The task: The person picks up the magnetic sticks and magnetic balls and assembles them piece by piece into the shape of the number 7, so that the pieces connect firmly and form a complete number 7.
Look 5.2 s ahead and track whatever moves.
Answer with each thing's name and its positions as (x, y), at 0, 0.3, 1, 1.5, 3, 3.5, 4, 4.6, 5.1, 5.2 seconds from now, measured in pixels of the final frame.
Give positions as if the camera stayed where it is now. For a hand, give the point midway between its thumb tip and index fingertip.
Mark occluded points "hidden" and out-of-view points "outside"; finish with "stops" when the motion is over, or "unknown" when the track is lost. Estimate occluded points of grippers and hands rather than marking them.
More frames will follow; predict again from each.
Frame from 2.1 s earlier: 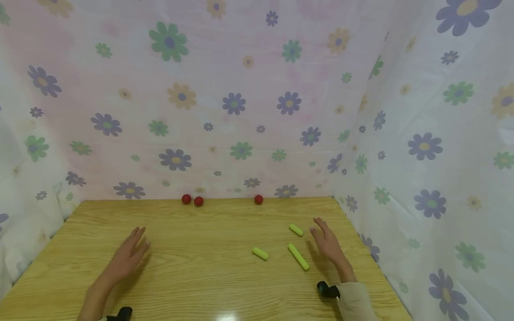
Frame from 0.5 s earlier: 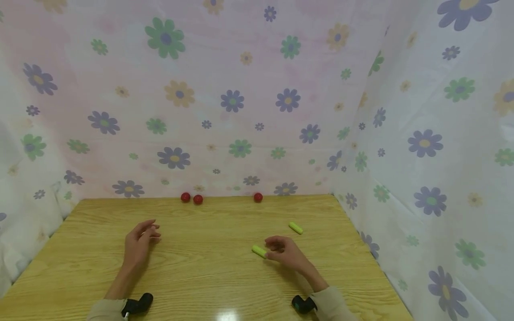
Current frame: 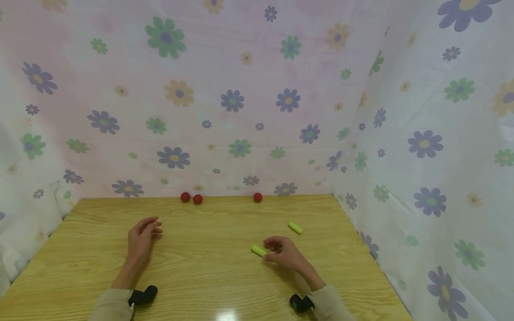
short yellow-green magnetic stick: (259, 251) (259, 251) (258, 250) (256, 249) (255, 250) (255, 250) (256, 247) (256, 248) (250, 242) (251, 241)
red magnetic ball: (185, 197) (185, 197) (185, 197) (185, 197) (186, 198) (185, 199) (183, 204) (181, 209) (192, 216) (194, 217)
left hand: (161, 220) (164, 218) (171, 210) (178, 205) (191, 199) (191, 199) (187, 202) (184, 207) (195, 215) (198, 217)
right hand: (268, 251) (267, 251) (265, 252) (264, 251) (263, 254) (263, 253) (264, 248) (264, 248) (258, 245) (256, 244)

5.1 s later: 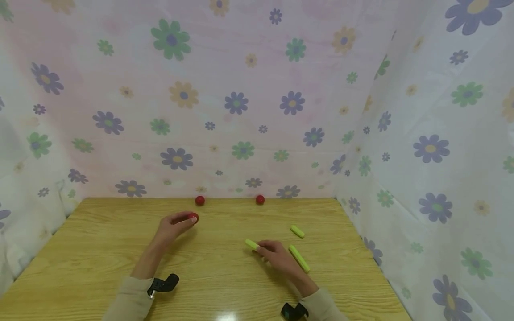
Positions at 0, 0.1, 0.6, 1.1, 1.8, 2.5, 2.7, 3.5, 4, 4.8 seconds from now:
short yellow-green magnetic stick: (252, 244) (252, 243) (250, 241) (247, 239) (240, 237) (235, 233) (234, 232) stops
red magnetic ball: (194, 218) (196, 219) (206, 229) (210, 232) (213, 233) (216, 233) stops
left hand: (197, 216) (200, 218) (210, 229) (216, 232) (220, 232) (222, 232) stops
right hand: (260, 247) (258, 246) (256, 243) (254, 241) (246, 238) (242, 234) stops

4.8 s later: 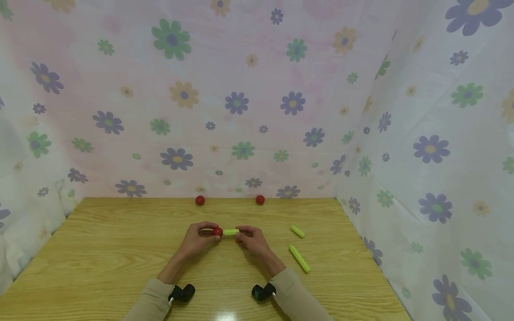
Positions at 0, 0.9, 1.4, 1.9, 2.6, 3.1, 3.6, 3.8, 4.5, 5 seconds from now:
right hand: (241, 232) (242, 233) (242, 234) (245, 233) (252, 235) (257, 232) (262, 225) (264, 222) (266, 214) (268, 205)

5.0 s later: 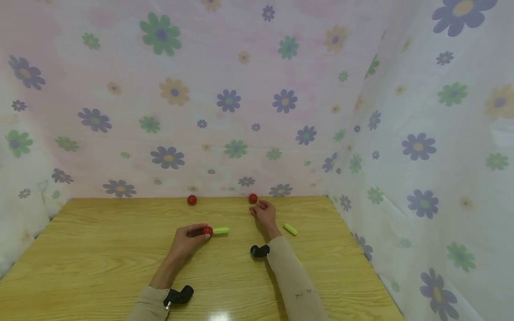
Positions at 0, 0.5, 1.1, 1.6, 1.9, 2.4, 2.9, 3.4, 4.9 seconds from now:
red magnetic ball: (253, 198) (252, 198) (250, 197) (250, 196) (251, 197) (255, 198) (256, 200) (256, 202) (244, 217)
right hand: (261, 204) (260, 200) (258, 198) (255, 197) (255, 197) (260, 197) (260, 198) (260, 199) (249, 215)

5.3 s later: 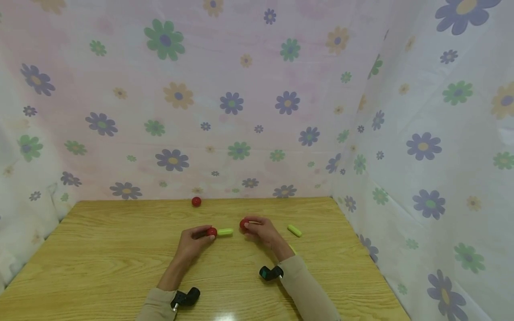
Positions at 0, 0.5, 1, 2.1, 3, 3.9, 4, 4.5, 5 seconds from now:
right hand: (249, 222) (246, 226) (245, 228) (243, 230) (247, 233) stops

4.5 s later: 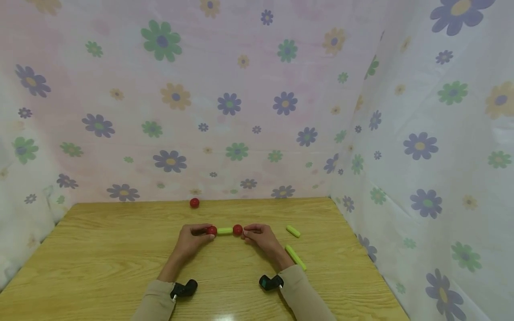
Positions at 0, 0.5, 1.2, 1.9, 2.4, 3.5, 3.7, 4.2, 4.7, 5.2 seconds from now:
right hand: (248, 232) (248, 232) (250, 249) (258, 256) (286, 238) (298, 256) (297, 257) (294, 256) stops

